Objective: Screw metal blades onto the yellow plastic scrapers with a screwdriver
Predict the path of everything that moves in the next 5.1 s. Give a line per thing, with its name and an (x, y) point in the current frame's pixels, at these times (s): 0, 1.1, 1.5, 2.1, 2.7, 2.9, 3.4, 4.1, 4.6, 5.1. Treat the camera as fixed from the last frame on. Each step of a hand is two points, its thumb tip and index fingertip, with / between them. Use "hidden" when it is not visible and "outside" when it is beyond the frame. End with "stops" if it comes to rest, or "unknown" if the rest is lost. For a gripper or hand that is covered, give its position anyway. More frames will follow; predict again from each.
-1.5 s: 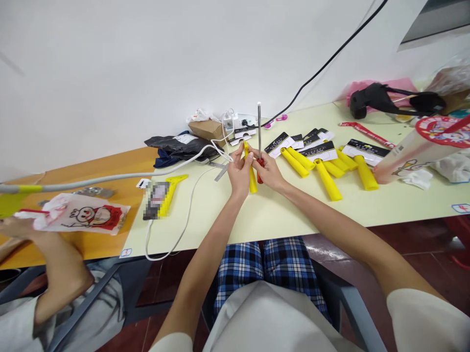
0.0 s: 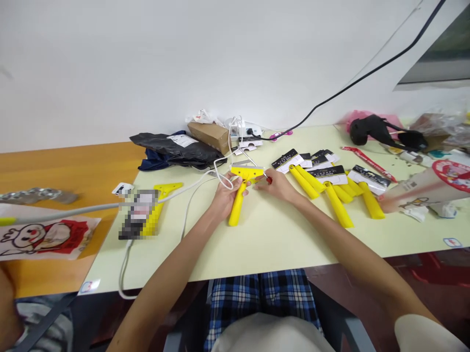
red-handled screwdriver: (263, 174) (272, 158) (264, 160) (258, 166) (256, 169) (258, 166) (259, 165) (269, 116) (274, 139) (263, 146)
right hand: (255, 186)/(259, 181) (260, 170)/(262, 172) (255, 177)/(257, 177) (256, 177)/(260, 181) (258, 179)/(262, 182) (258, 178)/(260, 181) (256, 180)/(263, 180) (276, 126)/(278, 98) (274, 120)/(270, 107) (261, 136)/(259, 127)

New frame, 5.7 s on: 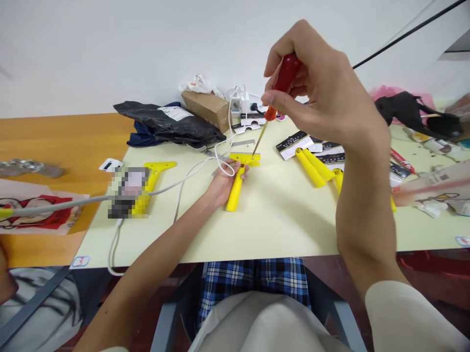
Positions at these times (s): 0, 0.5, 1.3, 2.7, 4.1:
red-handled screwdriver: (270, 115) (270, 118) (280, 109) (270, 116) (259, 125)
right hand: (267, 105)/(269, 85) (269, 104)/(266, 85) (285, 81)/(283, 62) (278, 99)/(258, 60) (253, 118)/(250, 91)

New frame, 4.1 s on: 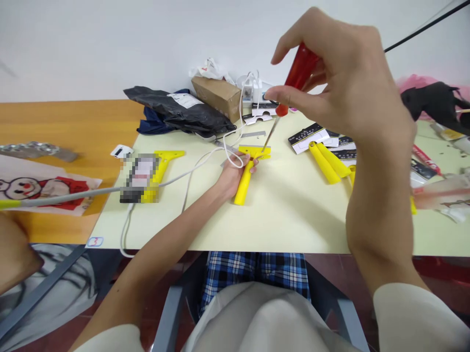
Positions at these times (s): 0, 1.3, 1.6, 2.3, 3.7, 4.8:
red-handled screwdriver: (281, 110) (286, 107) (289, 107) (292, 111) (292, 106) (279, 98)
yellow plastic scraper: (247, 173) (247, 173) (246, 173) (248, 173) (249, 175) (239, 167)
left hand: (254, 156)/(247, 155) (253, 157)/(243, 155) (252, 157)/(243, 154) (254, 156)/(243, 155) (256, 158)/(245, 156) (245, 149)/(234, 148)
right hand: (275, 102)/(275, 69) (283, 101)/(290, 79) (288, 111)/(285, 73) (289, 107)/(290, 88) (286, 101)/(299, 74) (278, 102)/(286, 64)

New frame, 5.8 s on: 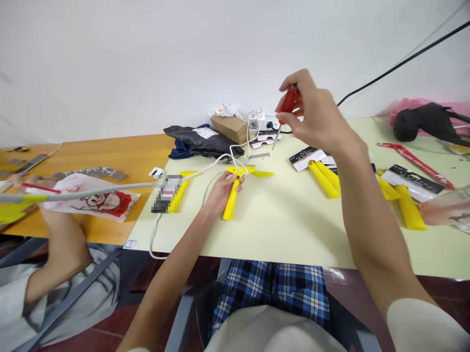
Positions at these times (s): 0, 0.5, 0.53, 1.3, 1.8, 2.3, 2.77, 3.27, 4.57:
red-handled screwdriver: (282, 119) (282, 124) (282, 123) (275, 150) (338, 138) (286, 140) (289, 137) (291, 141) (300, 162)
yellow plastic scraper: (234, 191) (246, 203) (245, 203) (244, 204) (243, 199) (237, 193) (227, 181) (223, 178) (220, 178)
metal scraper blade: (259, 155) (259, 155) (259, 155) (259, 155) (259, 155) (259, 155) (259, 155) (259, 155) (265, 171)
left hand: (238, 177)/(235, 174) (257, 191)/(258, 189) (257, 191)/(257, 189) (258, 193)/(258, 187) (256, 186)/(255, 182) (244, 176)/(243, 173) (228, 164)/(227, 166) (220, 161)/(220, 163) (217, 160)/(214, 161)
right hand: (280, 117)/(279, 92) (277, 120)/(278, 98) (277, 119)/(278, 96) (268, 160)/(269, 155) (299, 161)/(298, 149) (259, 148)/(264, 141) (262, 142)/(265, 137) (266, 150)/(265, 146) (277, 173)/(275, 168)

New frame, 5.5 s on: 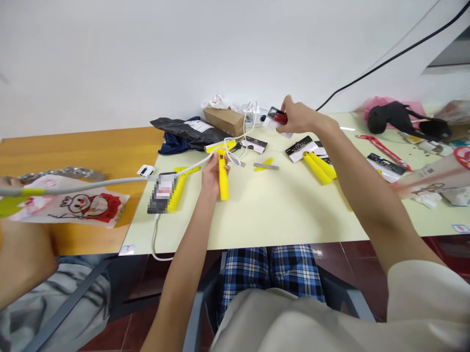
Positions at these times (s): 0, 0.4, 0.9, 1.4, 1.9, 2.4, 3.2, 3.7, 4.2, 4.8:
red-handled screwdriver: (312, 123) (329, 140) (292, 184) (283, 188) (277, 184) (281, 172) (289, 161) (310, 156) (306, 160) (317, 164)
yellow plastic scraper: (222, 170) (232, 175) (230, 171) (228, 165) (230, 163) (250, 184) (259, 195) (260, 195) stops
black and white packaging card: (275, 118) (292, 138) (256, 180) (247, 182) (239, 189) (241, 176) (259, 174) (264, 171) (263, 168) (269, 169)
left hand: (219, 153)/(216, 153) (232, 160)/(227, 159) (224, 155)/(222, 154) (220, 154)/(213, 152) (227, 153)/(217, 153) (242, 163)/(236, 164) (251, 161)/(257, 169) (261, 170)/(261, 170) (260, 169)/(258, 169) (263, 172)/(251, 159)
right hand: (277, 131)/(284, 112) (294, 145)/(291, 128) (269, 181)/(260, 181) (261, 192)/(253, 194) (257, 186)/(250, 188) (255, 171)/(247, 169) (262, 171)/(268, 167) (273, 165)/(286, 162) (272, 169)/(288, 165) (283, 171)/(285, 165)

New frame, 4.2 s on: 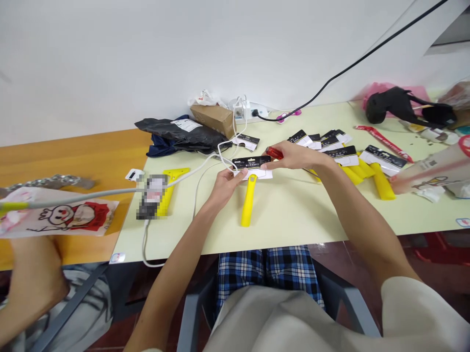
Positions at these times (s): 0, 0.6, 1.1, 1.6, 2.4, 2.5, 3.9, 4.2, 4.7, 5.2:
red-handled screwdriver: (297, 156) (307, 159) (304, 170) (315, 184) (281, 224) (279, 224) (239, 209) stops
yellow plastic scraper: (250, 194) (253, 193) (263, 211) (263, 210) (304, 195) stops
black and white packaging card: (253, 167) (259, 167) (269, 185) (269, 186) (298, 171) (293, 172) stops
yellow scraper with packaging card: (305, 158) (305, 158) (305, 158) (305, 158) (305, 158) (305, 158) (304, 156) (304, 149) (298, 137) (278, 145)
left hand: (248, 170)/(247, 168) (250, 173)/(240, 158) (264, 186)/(259, 184) (260, 187)/(258, 175) (300, 192)/(290, 169) (288, 198)/(280, 175) (236, 227)/(236, 206) (236, 227)/(234, 205) (266, 170)/(265, 160) (266, 162)/(264, 153)
right hand: (260, 168)/(278, 163) (273, 171)/(275, 164) (282, 181)/(289, 178) (312, 201)/(317, 179) (271, 257)/(274, 240) (268, 255)/(271, 238) (301, 161)/(307, 151) (308, 157)/(309, 153) (307, 146)/(305, 137) (282, 149)/(276, 136)

